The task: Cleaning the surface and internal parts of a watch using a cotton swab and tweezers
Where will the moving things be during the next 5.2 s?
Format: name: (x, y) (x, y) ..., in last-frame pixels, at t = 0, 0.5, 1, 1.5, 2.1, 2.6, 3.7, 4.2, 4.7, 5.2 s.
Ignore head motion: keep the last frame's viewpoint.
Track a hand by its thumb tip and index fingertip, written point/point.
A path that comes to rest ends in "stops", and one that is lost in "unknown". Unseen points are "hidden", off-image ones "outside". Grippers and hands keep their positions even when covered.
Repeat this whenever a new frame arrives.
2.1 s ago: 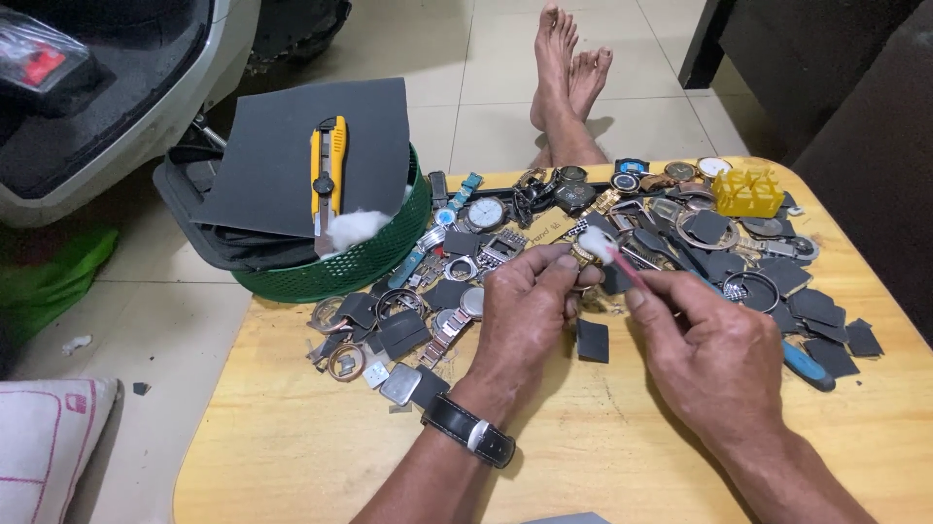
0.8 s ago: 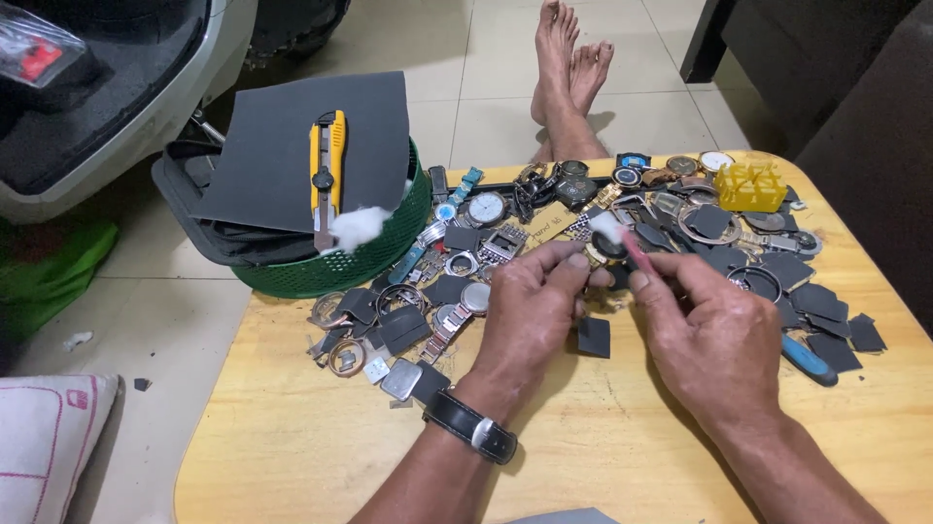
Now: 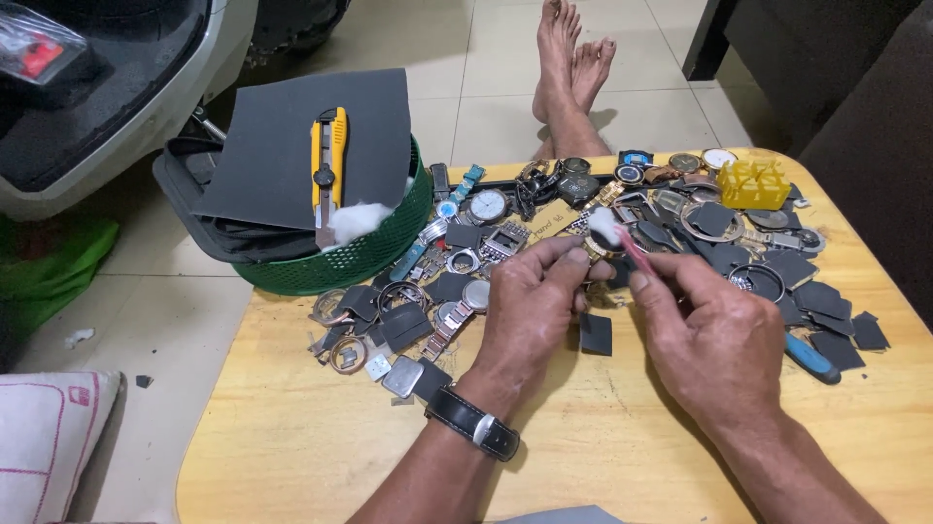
gold wristwatch with dark face: (605, 239) (595, 235) (592, 245) (600, 242) (598, 240) (593, 237) (579, 256) (593, 275) (599, 249) (591, 270)
pink tweezers: (636, 253) (642, 257) (627, 261) (633, 256) (633, 255) (640, 257) (646, 277) (651, 291) (654, 275) (640, 283)
small white cotton wad: (604, 224) (610, 228) (595, 235) (600, 226) (601, 226) (607, 230) (588, 242) (597, 261) (615, 245) (600, 254)
left hand: (583, 260)/(589, 240) (575, 260)/(581, 236) (576, 260)/(583, 238) (579, 265)/(585, 243) (575, 266)/(575, 243) (571, 260)/(578, 241) (572, 239)/(573, 250) (585, 259)/(578, 273) (576, 256)/(587, 255) (585, 251)/(584, 267)
right hand: (643, 280)/(643, 256) (647, 283)/(650, 267) (633, 291)/(630, 276) (638, 281)/(638, 264) (638, 281)/(641, 263) (645, 282)/(645, 265) (645, 309)/(647, 280) (645, 316)/(641, 284) (658, 303)/(655, 280) (646, 313)/(640, 283)

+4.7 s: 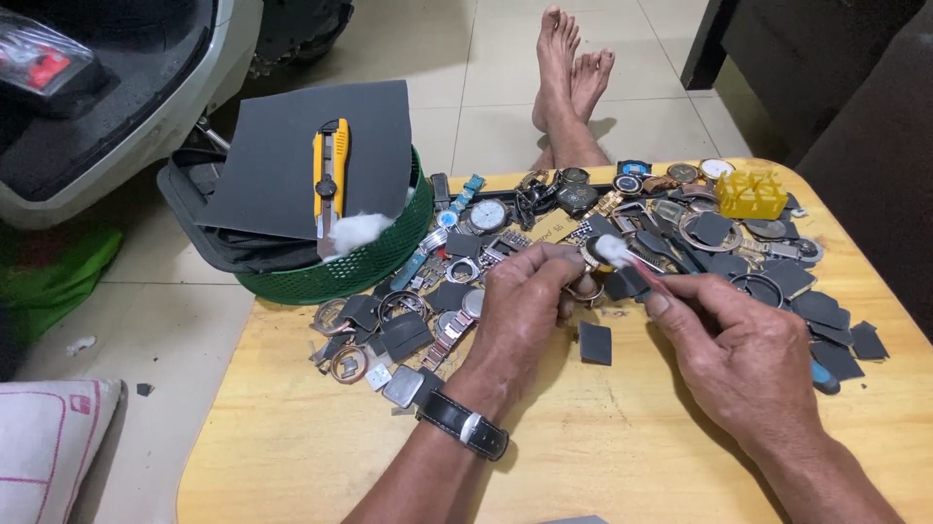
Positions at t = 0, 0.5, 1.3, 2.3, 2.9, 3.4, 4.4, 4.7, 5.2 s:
gold wristwatch with dark face: (598, 255) (590, 276) (604, 251) (595, 248) (597, 277) (602, 284) (600, 288) (608, 275) (603, 283)
small white cotton wad: (614, 250) (599, 260) (620, 245) (602, 252) (604, 253) (614, 263) (605, 270) (618, 250) (615, 257)
left hand: (575, 261)/(586, 260) (584, 257)/(583, 273) (582, 263)/(595, 265) (584, 266)/(590, 261) (589, 254)/(583, 274) (600, 261)/(587, 286) (596, 263)/(587, 274) (591, 251)/(592, 271) (587, 262)/(585, 274)

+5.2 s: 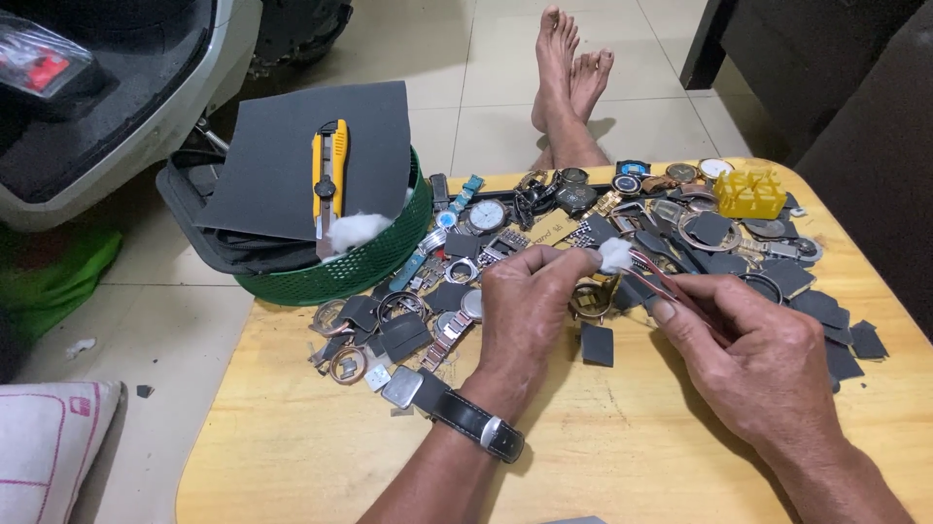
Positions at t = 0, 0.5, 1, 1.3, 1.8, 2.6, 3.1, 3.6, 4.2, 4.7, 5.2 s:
gold wristwatch with dark face: (604, 282) (603, 283) (605, 280) (609, 273) (619, 258) (600, 243) (617, 252) (619, 251) (603, 260) (596, 264) (614, 273)
pink tweezers: (660, 285) (667, 283) (654, 287) (650, 284) (659, 271) (657, 276) (649, 268) (656, 267) (640, 277) (662, 293) (646, 293)
small white cotton wad: (615, 256) (621, 258) (618, 260) (615, 256) (629, 239) (626, 243) (619, 236) (627, 235) (606, 245) (596, 247) (602, 257)
left hand: (587, 261)/(586, 273) (594, 264)/(586, 277) (585, 255)/(589, 285) (593, 268)/(603, 266) (591, 270)/(608, 278) (577, 256)/(590, 270) (591, 268)/(607, 270) (592, 266)/(606, 279) (579, 250)/(596, 262) (582, 249)/(579, 272) (600, 265)/(597, 297)
right hand: (665, 322)/(669, 289) (668, 320)/(667, 290) (659, 321)/(654, 304) (656, 316)/(650, 297) (661, 296)/(664, 284) (658, 300)/(659, 287) (651, 291)/(652, 276) (655, 290)/(661, 276) (641, 304)/(638, 287) (657, 318)/(662, 287) (652, 325)/(645, 298)

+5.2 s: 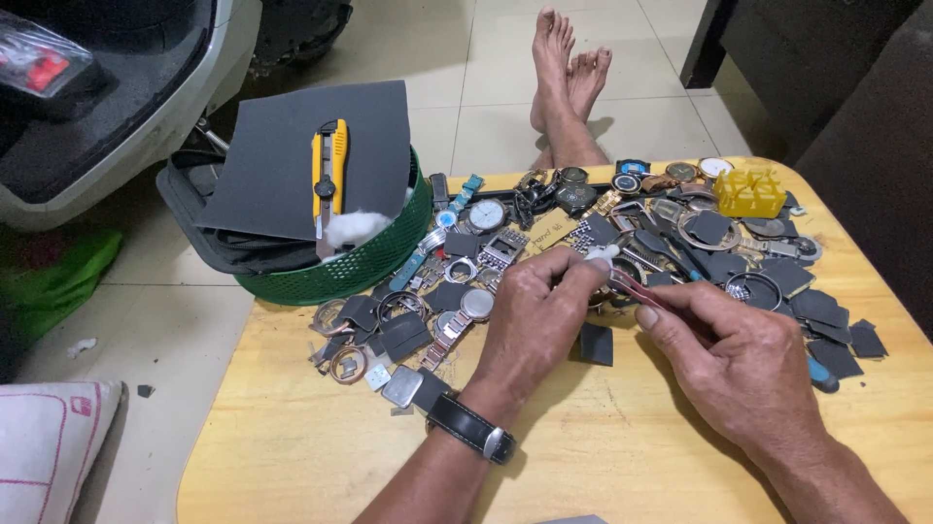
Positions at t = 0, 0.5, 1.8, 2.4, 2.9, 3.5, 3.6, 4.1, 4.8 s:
gold wristwatch with dark face: (612, 274) (602, 279) (599, 287) (610, 281) (605, 262) (604, 255) (611, 254) (601, 249) (598, 251)
pink tweezers: (644, 294) (653, 286) (651, 296) (653, 288) (643, 284) (639, 281) (651, 269) (655, 275) (646, 284)
small white cotton wad: (601, 258) (614, 257) (610, 264) (616, 261) (606, 259) (603, 255) (617, 241) (622, 248) (611, 258)
left hand: (598, 266)/(596, 298) (591, 255)/(588, 287) (594, 260)/(582, 288) (598, 266)/(595, 279) (584, 266)/(598, 276) (582, 269)/(593, 266) (585, 270)/(598, 271) (579, 264)/(589, 258) (576, 266)/(587, 259)
right hand: (650, 326)/(643, 299) (663, 318)/(659, 303) (652, 332)/(652, 301) (660, 319)/(658, 304) (656, 316)/(652, 302) (649, 311)/(648, 296) (658, 294)/(660, 279) (663, 301)/(666, 288) (659, 317)/(656, 303)

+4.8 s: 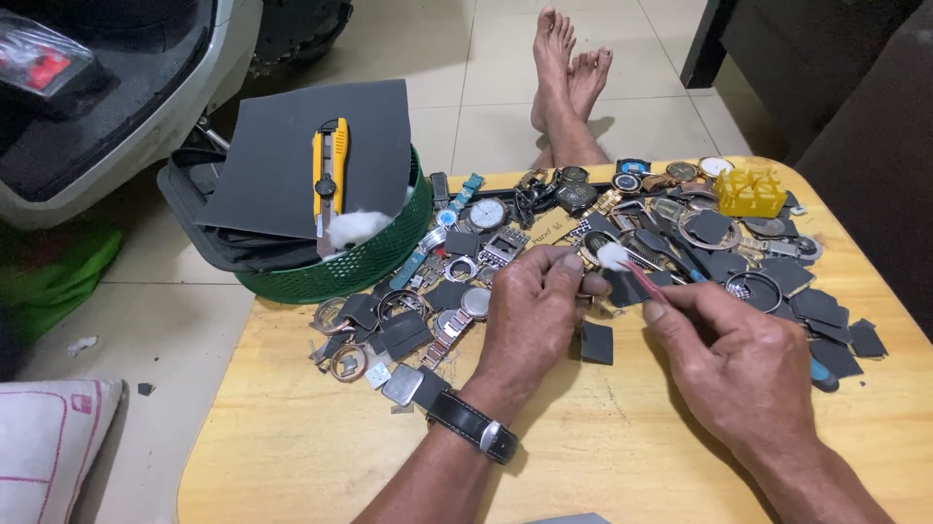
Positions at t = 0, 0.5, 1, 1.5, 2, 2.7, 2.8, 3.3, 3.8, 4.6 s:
pink tweezers: (647, 282) (645, 270) (638, 281) (650, 273) (642, 266) (637, 271) (633, 271) (646, 263) (640, 276) (633, 275)
small white cotton wad: (612, 256) (613, 241) (603, 256) (618, 245) (610, 237) (604, 244) (598, 243) (617, 236) (608, 248) (600, 246)
left hand: (577, 264)/(587, 257) (588, 271)/(601, 270) (588, 271)/(596, 265) (580, 268)/(584, 258) stops
right hand: (660, 315)/(657, 301) (653, 296)/(655, 284) (648, 315)/(647, 296) (659, 300)/(666, 290) (650, 295)/(655, 281) (645, 298)/(644, 287) (640, 300)/(639, 284) (655, 290)/(660, 280) (651, 304)/(651, 290) (641, 307)/(639, 291)

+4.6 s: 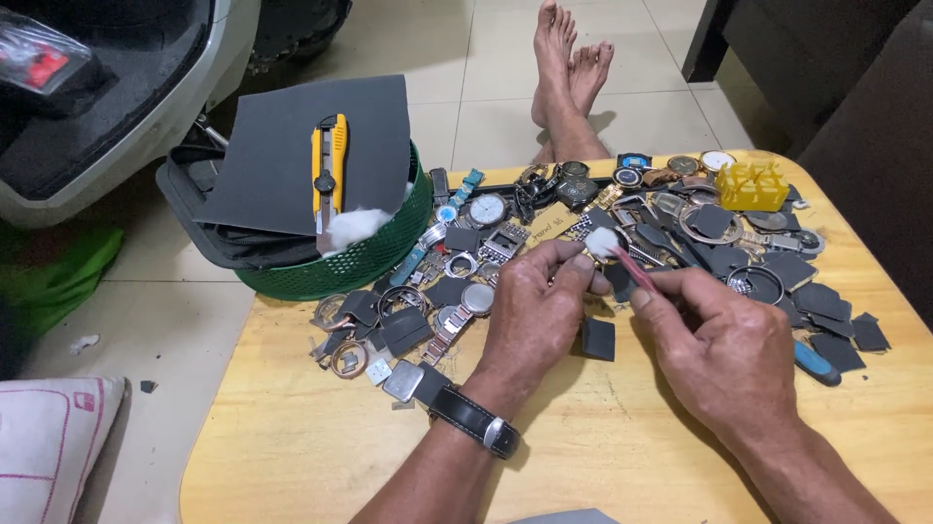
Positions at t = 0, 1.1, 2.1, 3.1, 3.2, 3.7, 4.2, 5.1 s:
pink tweezers: (636, 271) (645, 258) (641, 271) (657, 266) (651, 270) (652, 263) stops
small white cotton wad: (602, 242) (614, 229) (608, 242) (627, 236) (620, 242) (622, 236) stops
right hand: (643, 303)/(641, 287) (654, 284)/(658, 272) (651, 300)/(651, 288) (662, 291)/(671, 281) (660, 300)/(666, 289) (659, 293)/(666, 283) stops

